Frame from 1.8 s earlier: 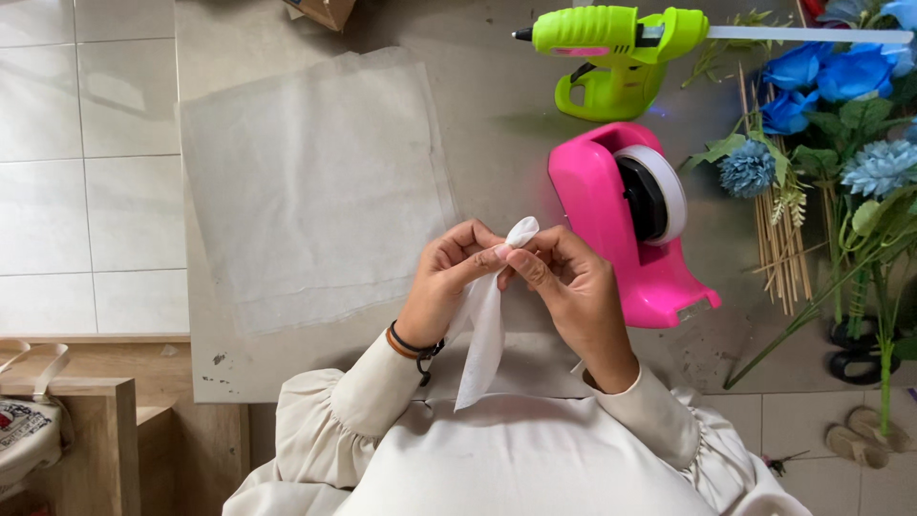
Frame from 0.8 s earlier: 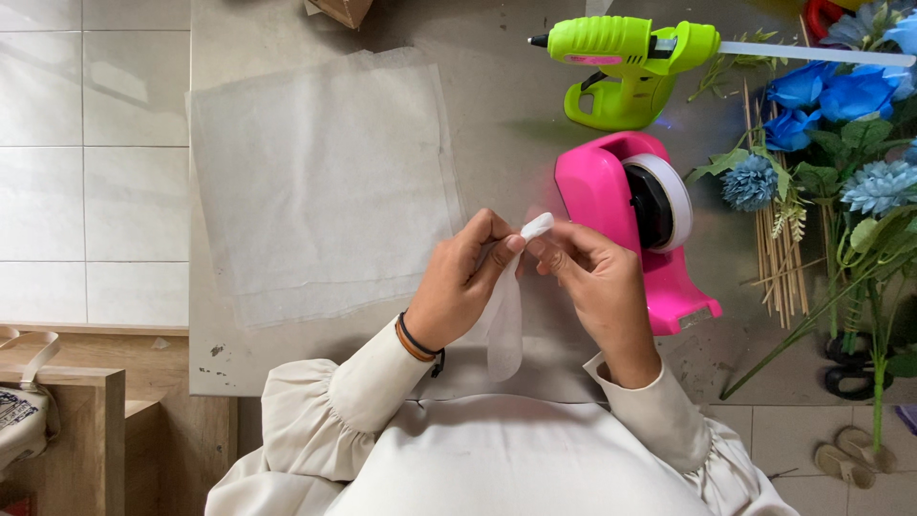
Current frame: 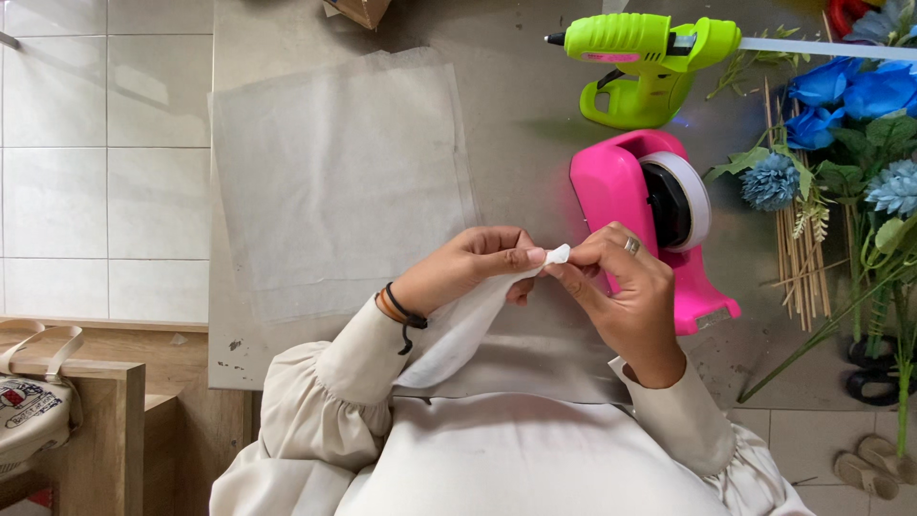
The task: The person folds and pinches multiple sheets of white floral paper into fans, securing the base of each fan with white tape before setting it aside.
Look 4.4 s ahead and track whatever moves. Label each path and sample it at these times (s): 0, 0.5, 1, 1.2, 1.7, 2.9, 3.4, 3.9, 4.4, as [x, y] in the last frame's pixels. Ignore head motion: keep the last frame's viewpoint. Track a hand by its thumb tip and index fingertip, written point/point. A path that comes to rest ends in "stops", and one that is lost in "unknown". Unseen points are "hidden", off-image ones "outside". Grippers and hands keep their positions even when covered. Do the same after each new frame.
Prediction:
white floral paper sheet: [470, 318] [531, 322] [467, 298] [510, 302] [505, 325] [497, 321] [527, 240] [543, 297] [519, 315]
left hand: [542, 260]/[538, 278] [546, 255]/[547, 254] [544, 277]/[533, 304] [518, 232]/[540, 223] [542, 277]/[558, 294] [528, 260]/[534, 267] [548, 223]/[540, 215] [558, 246]/[543, 211] [551, 253]/[552, 245]
right hand: [550, 265]/[563, 265] [563, 245]/[574, 246] [542, 277]/[550, 273] [548, 259]/[565, 264] [556, 267]/[558, 260] [542, 254]/[543, 252] [556, 213]/[563, 209] [544, 218]/[559, 219] [546, 236]/[565, 229]

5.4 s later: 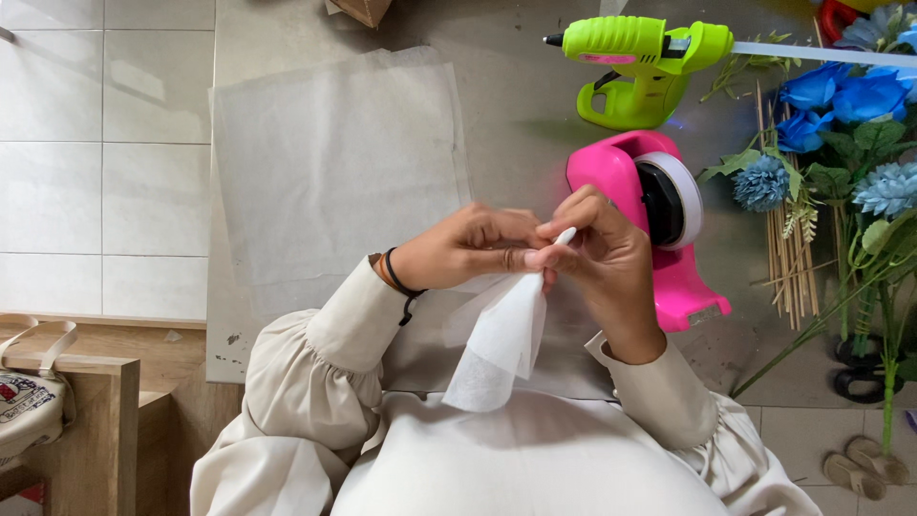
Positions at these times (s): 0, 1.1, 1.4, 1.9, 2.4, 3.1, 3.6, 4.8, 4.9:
white floral paper sheet: [504, 327] [573, 222] [517, 213] [494, 151] [513, 102] stops
white floral paper sheet: [341, 175] [341, 175] [341, 175] [341, 175] [341, 175] [352, 183] [350, 176] [412, 258] [413, 249]
left hand: [546, 263]/[560, 271] [532, 290]/[531, 322] [506, 296]/[492, 314] [500, 224]/[509, 235] [463, 149]/[433, 134] [434, 264]/[433, 257] [413, 249]/[411, 246] [313, 293]/[295, 273] [310, 288]/[292, 271]
right hand: [538, 249]/[556, 215] [545, 189]/[531, 208] [521, 156]/[521, 195] [608, 257]/[715, 184] [615, 271]/[729, 188] [460, 303]/[456, 279] [468, 295]/[470, 258] [517, 208]/[512, 219] [522, 198]/[520, 211]

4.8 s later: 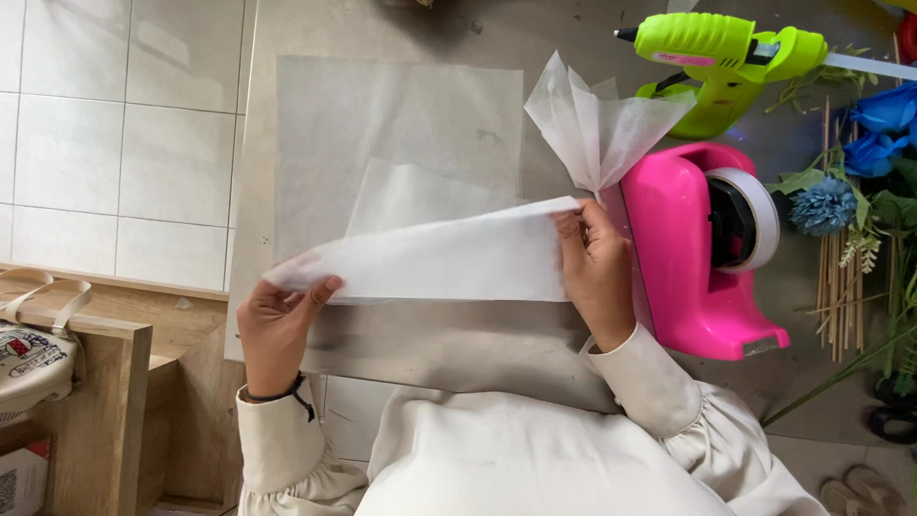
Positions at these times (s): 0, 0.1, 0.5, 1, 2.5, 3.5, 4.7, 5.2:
white floral paper sheet: [444, 255] [446, 246] [453, 244] [452, 252] [463, 166] [519, 147] [482, 200] [508, 220]
left hand: [339, 282]/[322, 259] [336, 277]/[318, 257] [350, 264]/[327, 248] [357, 283]/[318, 267] [465, 132]/[480, 169] [489, 189]/[479, 226] [538, 214]/[544, 206] [572, 228]/[569, 227]
right hand: [559, 212]/[551, 223] [565, 202]/[560, 215] [565, 210]/[567, 218] [560, 209]/[563, 211] [542, 162]/[452, 201] [508, 194]/[506, 228] [555, 229]/[558, 224] [571, 253]/[572, 249]

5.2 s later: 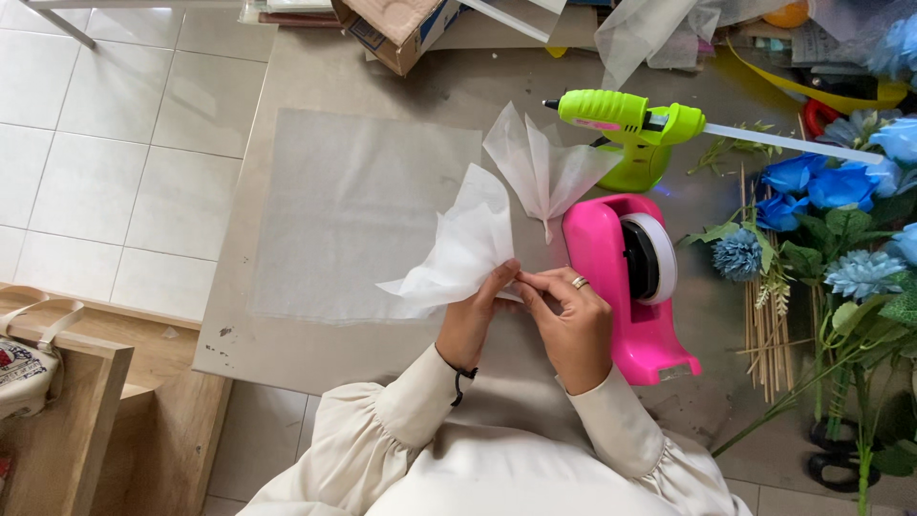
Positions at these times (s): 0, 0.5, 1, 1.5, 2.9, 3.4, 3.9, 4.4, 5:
white floral paper sheet: [461, 251] [449, 226] [447, 209] [437, 201] [438, 265] [448, 257] [462, 262] [473, 268] [474, 271]
left hand: [519, 262]/[520, 263] [523, 239]/[511, 223] [523, 236]/[521, 232] [493, 230]/[495, 230] [515, 260]/[524, 235] [519, 251]/[523, 235] [517, 225]/[515, 218] [504, 212]/[500, 216] [515, 217]/[504, 221]
right hand: [517, 284]/[518, 280] [517, 249]/[517, 238] [519, 241]/[517, 231] [489, 253]/[498, 238] [511, 250]/[512, 254] [522, 239]/[521, 235] [616, 283]/[635, 253] [680, 338]/[676, 343] [688, 407]/[677, 411]

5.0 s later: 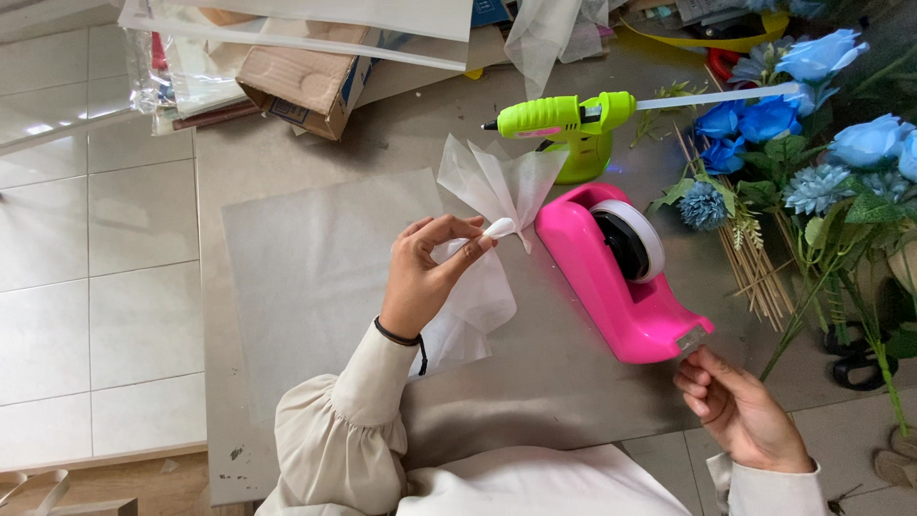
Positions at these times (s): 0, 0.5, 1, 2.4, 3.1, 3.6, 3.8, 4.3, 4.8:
white floral paper sheet: [470, 304] [493, 314] [484, 296] [472, 312] [459, 300] [485, 307] [455, 314] [475, 316] [453, 319]
left hand: [491, 239]/[482, 246] [502, 249]/[502, 241] [510, 255]/[505, 254] [523, 265]/[511, 226] [507, 244]/[508, 261] [512, 241]/[509, 241] [514, 244]/[520, 256] [507, 252]/[494, 246] [507, 258]/[499, 257]
right hand: [706, 359]/[698, 366] [528, 274]/[527, 271] [517, 242]/[523, 248] [524, 238]/[523, 239] [514, 245]/[519, 242] [521, 235]/[525, 239] [518, 244]/[522, 246] [511, 241]/[520, 249] [515, 254]/[510, 240]

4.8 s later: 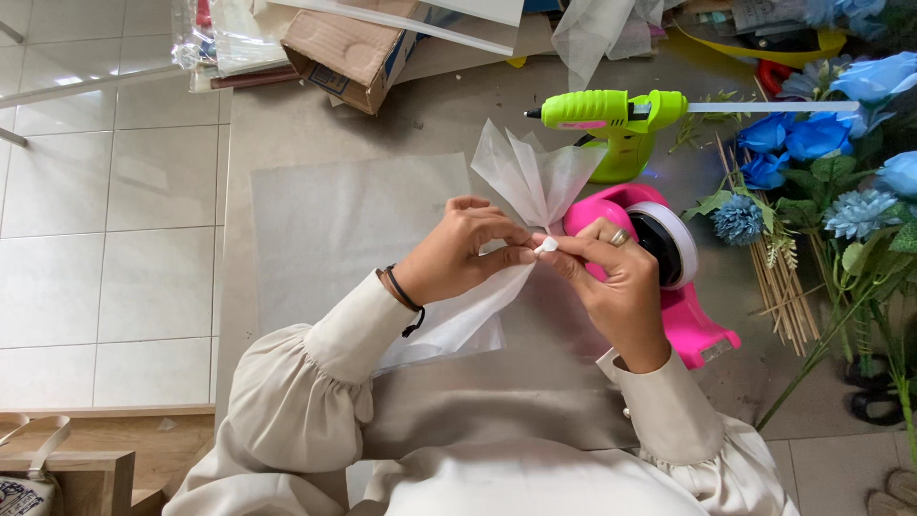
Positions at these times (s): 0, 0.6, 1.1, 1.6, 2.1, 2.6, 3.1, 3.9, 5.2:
white floral paper sheet: [473, 308] [504, 310] [494, 282] [502, 324] [481, 314] [440, 255] [462, 284] [458, 207] [519, 171]
left hand: [535, 253]/[527, 251] [540, 252]/[529, 248] [537, 265]/[531, 252] [545, 262]/[535, 256] [529, 277]/[528, 275] [521, 268]/[514, 268] [506, 287]/[503, 263] [459, 186]/[482, 184] [454, 337]/[447, 340]
right hand: [543, 249]/[541, 234] [547, 246]/[551, 242] [537, 249]/[550, 256] [541, 248]/[559, 253] [527, 265]/[550, 265] [538, 277]/[544, 251] [526, 288]/[527, 279] [517, 273]/[519, 274] [500, 346]/[497, 335]

